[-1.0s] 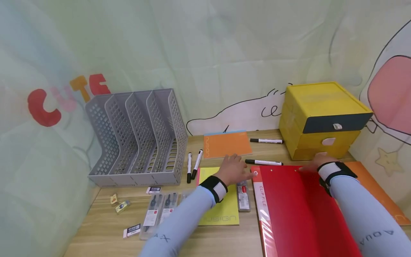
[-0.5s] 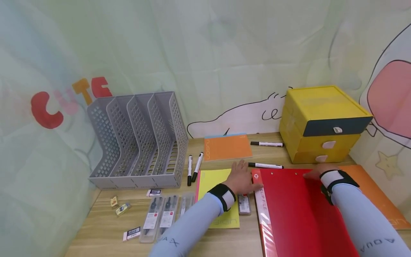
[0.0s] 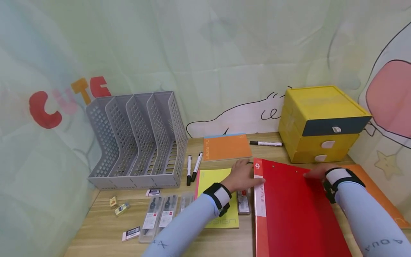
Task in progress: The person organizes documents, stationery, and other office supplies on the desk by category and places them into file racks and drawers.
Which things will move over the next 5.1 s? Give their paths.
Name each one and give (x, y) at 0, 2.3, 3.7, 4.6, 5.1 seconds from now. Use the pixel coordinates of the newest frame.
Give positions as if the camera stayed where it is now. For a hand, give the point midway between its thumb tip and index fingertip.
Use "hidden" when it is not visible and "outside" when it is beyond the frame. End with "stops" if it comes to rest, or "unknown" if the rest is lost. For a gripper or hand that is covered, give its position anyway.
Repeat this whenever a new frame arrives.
red clip file folder: (299, 213) hidden (124, 132) (120, 132) (120, 132)
right hand: (299, 174) (268, 166) (267, 168) (261, 168) (261, 167)

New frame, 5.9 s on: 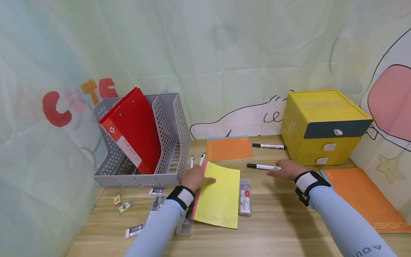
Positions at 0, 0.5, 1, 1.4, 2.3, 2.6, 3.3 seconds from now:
yellow notebook with pink spine: (218, 194) (217, 187) (207, 153) (182, 128) (152, 118) (163, 131) (165, 139)
left hand: (201, 178) (205, 165) (187, 141) (164, 125) (137, 122) (149, 134) (148, 137)

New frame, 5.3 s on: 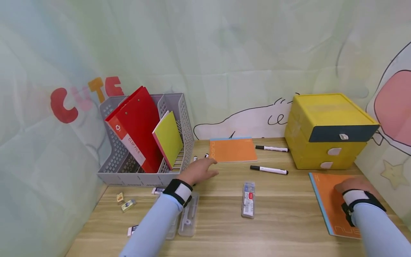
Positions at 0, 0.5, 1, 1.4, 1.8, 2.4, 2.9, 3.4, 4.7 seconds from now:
orange notebook with blue spine: hidden (333, 208) (306, 200) (285, 194) (261, 183) (243, 162) (202, 120) (157, 104) (166, 122)
left hand: (210, 167) (212, 168) (213, 170) (221, 170) (231, 163) (219, 142) (178, 115) (134, 107) (150, 126)

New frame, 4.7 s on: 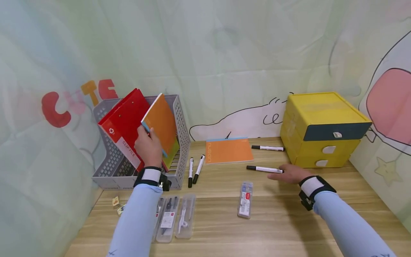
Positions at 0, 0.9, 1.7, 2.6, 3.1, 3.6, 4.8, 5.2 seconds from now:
orange notebook with blue spine: (161, 124) (165, 139) stops
left hand: (144, 128) (155, 141) (211, 164) (209, 167) (206, 164) (204, 157) (201, 158) (205, 155)
right hand: (266, 172) (264, 173) (259, 170) (250, 166) (244, 165) (243, 166) (243, 167) (246, 163)

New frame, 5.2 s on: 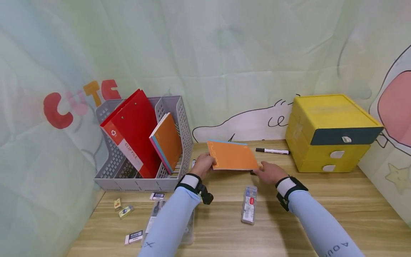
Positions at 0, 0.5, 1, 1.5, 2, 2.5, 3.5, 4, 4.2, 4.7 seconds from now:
orange notebook with blue spine: (232, 156) (239, 142) (250, 144) (245, 163) (219, 129) (141, 93) (171, 138) (169, 140) stops
left hand: (208, 157) (217, 152) (227, 153) (224, 153) (197, 131) (139, 111) (163, 147) (158, 152) (159, 151) (200, 154)
right hand: (250, 166) (252, 153) (262, 144) (255, 148) (256, 151) (258, 152) (258, 157) (263, 157) (273, 155) (327, 145)

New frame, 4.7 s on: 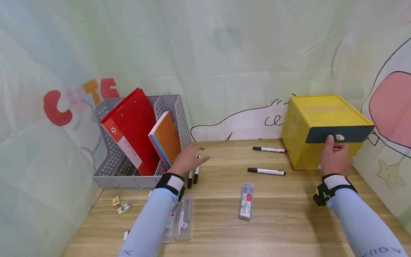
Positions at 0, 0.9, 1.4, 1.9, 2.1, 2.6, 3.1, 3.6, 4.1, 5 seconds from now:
dark blue drawer: (339, 134) (346, 141) (358, 150) stops
white marker with black cap: (196, 172) (196, 172) (196, 172) (196, 172) (196, 172) (201, 162) (215, 165) (242, 177) (247, 165) (328, 131)
left hand: (198, 152) (199, 161) (197, 161) (195, 161) (192, 164) (189, 171) (194, 173) (220, 174) (223, 162) (199, 165)
right hand: (322, 143) (340, 149) (359, 167) (339, 181) (307, 177) (265, 173) (256, 172) (239, 173) (244, 170) (328, 140)

